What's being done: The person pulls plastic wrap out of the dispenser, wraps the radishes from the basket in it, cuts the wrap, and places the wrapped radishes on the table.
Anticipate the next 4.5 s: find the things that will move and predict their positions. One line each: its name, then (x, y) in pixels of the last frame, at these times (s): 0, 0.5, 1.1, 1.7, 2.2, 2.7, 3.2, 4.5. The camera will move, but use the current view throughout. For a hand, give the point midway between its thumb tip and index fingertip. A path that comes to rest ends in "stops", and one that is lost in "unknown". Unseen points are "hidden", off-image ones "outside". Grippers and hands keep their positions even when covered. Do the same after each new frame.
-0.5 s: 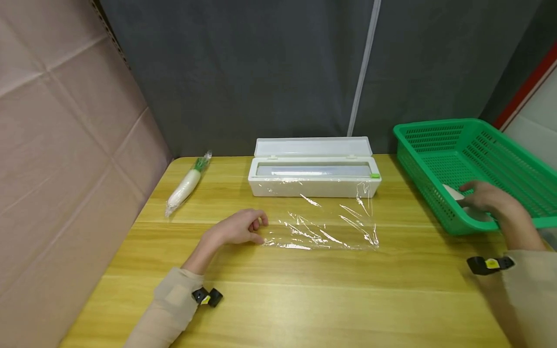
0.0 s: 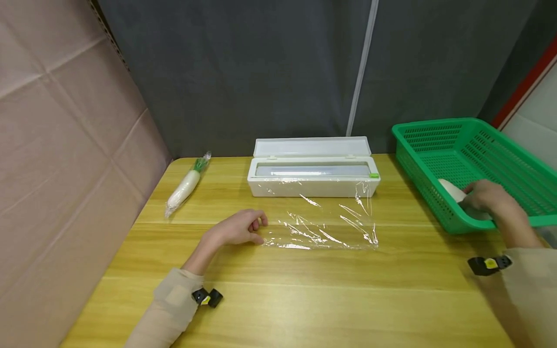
white radish with green stalks: hidden (459, 179) (467, 166) (453, 156) (424, 158) (392, 162) (354, 174) (309, 210)

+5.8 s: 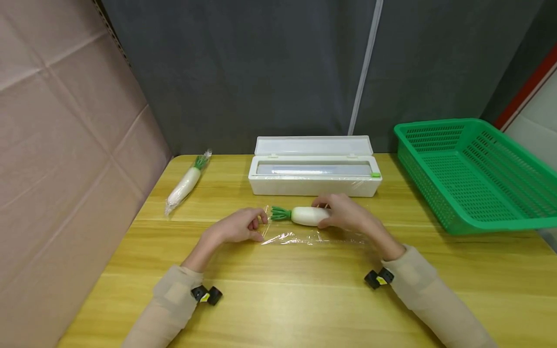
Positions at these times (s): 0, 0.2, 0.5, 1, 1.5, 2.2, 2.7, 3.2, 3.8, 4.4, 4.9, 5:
sheet of clear plastic wrap: (319, 226) (318, 226) (319, 225) (319, 224) (318, 224) (317, 224) (317, 220) (317, 217) (318, 212) (317, 208) stops
left hand: (264, 234) (264, 233) (263, 233) (263, 236) (262, 246) (260, 243) (259, 236) (257, 232) (258, 220) (260, 208) (262, 201) (262, 200)
right hand: (316, 219) (316, 218) (322, 213) (338, 211) (360, 228) (370, 243) (374, 236) (378, 230) (380, 220) (376, 209) (373, 204) (372, 203)

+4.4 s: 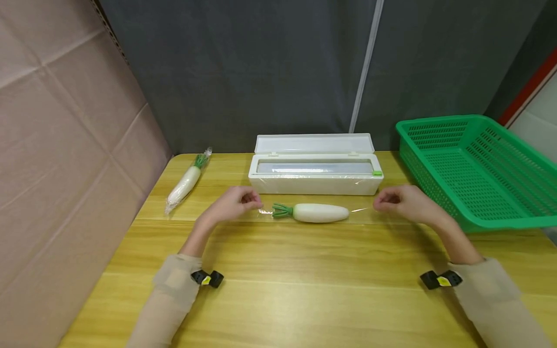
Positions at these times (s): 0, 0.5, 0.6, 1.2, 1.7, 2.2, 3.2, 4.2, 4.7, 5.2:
white radish with green stalks: (314, 213) (314, 210) (315, 209) (314, 204) (314, 202) (314, 203) (314, 199) (315, 205) stops

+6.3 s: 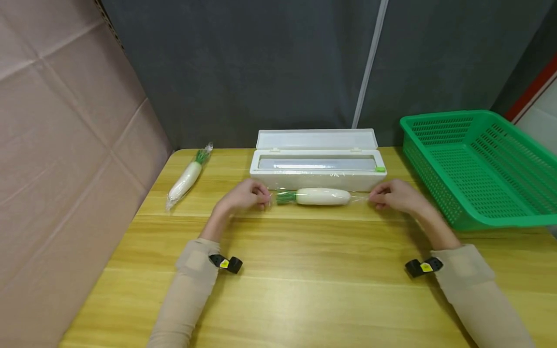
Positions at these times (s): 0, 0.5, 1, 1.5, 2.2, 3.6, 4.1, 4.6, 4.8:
left hand: (268, 200) (269, 201) (265, 194) (270, 185) (301, 180) (365, 173) (382, 167) stops
right hand: (372, 201) (370, 199) (378, 192) (385, 181) (378, 170) (370, 168) stops

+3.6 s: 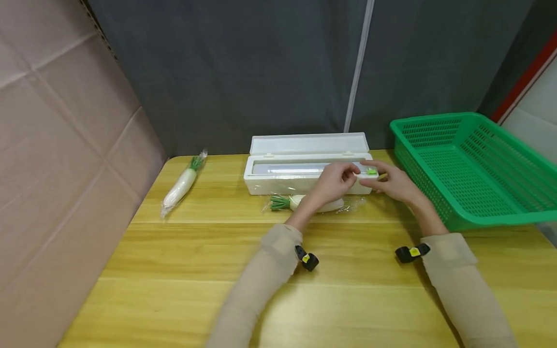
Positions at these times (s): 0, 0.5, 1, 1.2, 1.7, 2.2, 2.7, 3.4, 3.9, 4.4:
small green cutter slider: (372, 172) (374, 172) (374, 172) (374, 172) (372, 173) (369, 172) (367, 172) (316, 172) (270, 172) (250, 172)
left hand: (358, 176) (374, 169) (375, 170) (375, 171) (369, 171) (366, 170) (363, 170) (316, 171) (269, 171) (245, 170)

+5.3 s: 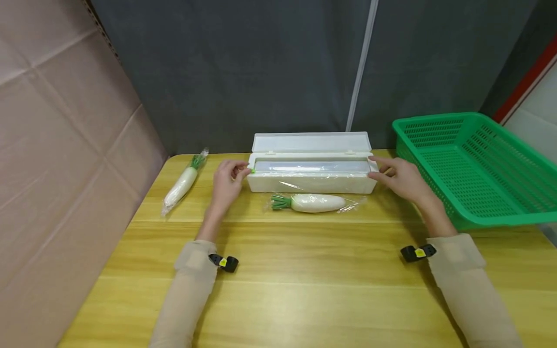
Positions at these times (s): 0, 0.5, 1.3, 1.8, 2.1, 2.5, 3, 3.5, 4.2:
left hand: (248, 167) (261, 171) (261, 175) (264, 177) (264, 180) (263, 184) (263, 189) (264, 192) (266, 202)
right hand: (370, 167) (364, 172) (367, 176) (367, 178) (367, 178) (369, 180) (370, 182) (367, 185) (365, 198)

